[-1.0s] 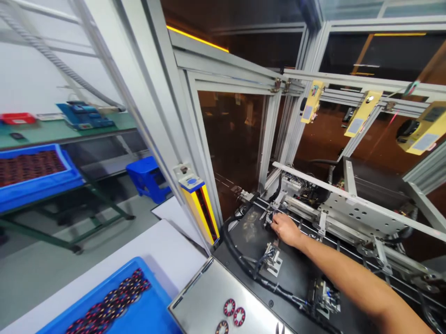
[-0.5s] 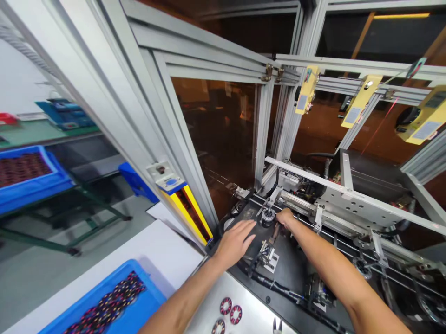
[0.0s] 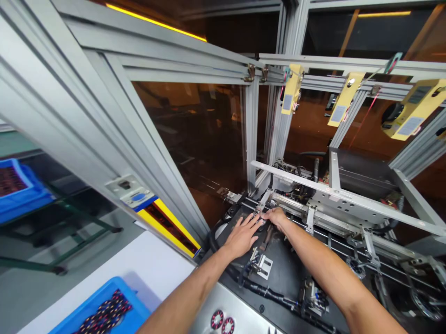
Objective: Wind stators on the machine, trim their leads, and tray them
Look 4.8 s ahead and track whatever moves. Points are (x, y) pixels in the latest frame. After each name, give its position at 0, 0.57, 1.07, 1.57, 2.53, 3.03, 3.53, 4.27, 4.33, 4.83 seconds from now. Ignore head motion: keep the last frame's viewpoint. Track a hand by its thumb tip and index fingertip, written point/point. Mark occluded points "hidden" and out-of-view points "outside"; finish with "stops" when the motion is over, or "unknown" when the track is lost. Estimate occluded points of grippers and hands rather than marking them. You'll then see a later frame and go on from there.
left hand: (254, 237)/(264, 222) (256, 234)/(261, 222) (291, 251)/(296, 240) (293, 262)/(305, 245) (301, 262)/(307, 244) (352, 290)/(353, 269) (350, 291)/(353, 269) (403, 308)/(405, 296) (404, 312)/(413, 300) (404, 327)/(425, 309)
right hand: (259, 211)/(262, 210) (314, 255)/(310, 245) (301, 250)/(303, 249) (299, 228)/(302, 227) (370, 264)/(374, 270) (354, 262)/(354, 260) (350, 245)/(352, 244) (427, 296)/(430, 301) (433, 299)/(436, 301) (416, 298)/(418, 295)

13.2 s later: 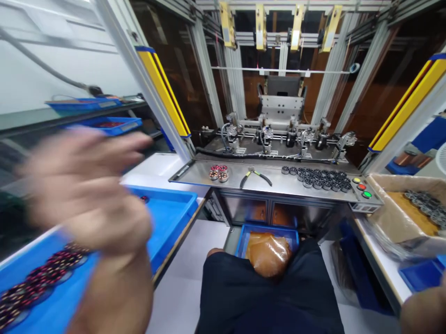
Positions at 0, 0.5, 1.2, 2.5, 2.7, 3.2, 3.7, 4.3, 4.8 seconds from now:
copper-wound stator with wire leads: (214, 175) (212, 177) (197, 186) (250, 220) (256, 229) (252, 229) (258, 234) (256, 241) (254, 239)

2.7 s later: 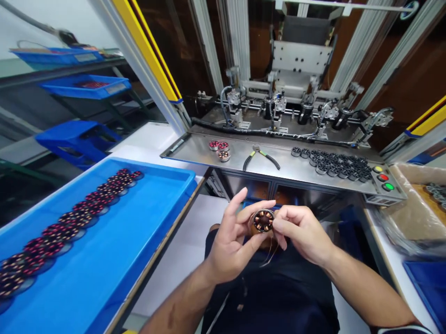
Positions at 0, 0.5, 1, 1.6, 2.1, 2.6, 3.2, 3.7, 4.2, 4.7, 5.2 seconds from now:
copper-wound stator with wire leads: (263, 221) (259, 222) (265, 227) (262, 234) (260, 232) (262, 231) (258, 231) (261, 234) (266, 240) (270, 242) (276, 243)
left hand: (266, 232)/(246, 189) (262, 235)/(238, 193) (268, 243)/(260, 208) (273, 246)/(273, 224) (274, 245)/(268, 221) (273, 242)/(274, 223) (273, 244)/(271, 224) (274, 251)/(275, 227) (281, 264)/(279, 231) (289, 273)/(289, 236) (292, 277)/(292, 237)
right hand: (274, 222)/(278, 233) (285, 245)/(291, 240) (282, 231)/(286, 239) (276, 241)/(282, 247) (281, 227)/(283, 241) (283, 242)/(287, 229) (283, 230)/(284, 229) (288, 243)/(289, 248) (290, 256)/(290, 263) (291, 276)/(294, 241) (293, 272)/(290, 273)

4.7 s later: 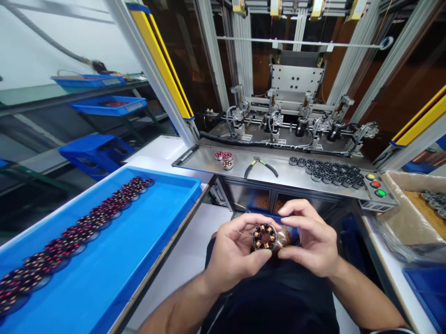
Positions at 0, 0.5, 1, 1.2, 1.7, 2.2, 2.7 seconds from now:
copper-wound stator with wire leads: (264, 238) (269, 238) (268, 233) (269, 228) (269, 222) (266, 232) (266, 228)
left hand: (276, 255)/(275, 225) (277, 256)/(280, 228) (281, 250)/(264, 223) (277, 255)/(267, 212) (255, 241)/(267, 216) (241, 249)/(259, 223) (265, 250)/(256, 229)
right hand: (278, 259)/(279, 227) (279, 254)/(276, 254) (286, 237)/(279, 239) (285, 231)/(280, 235) (284, 222)/(280, 230) (280, 228)/(276, 234) (282, 226)/(279, 235)

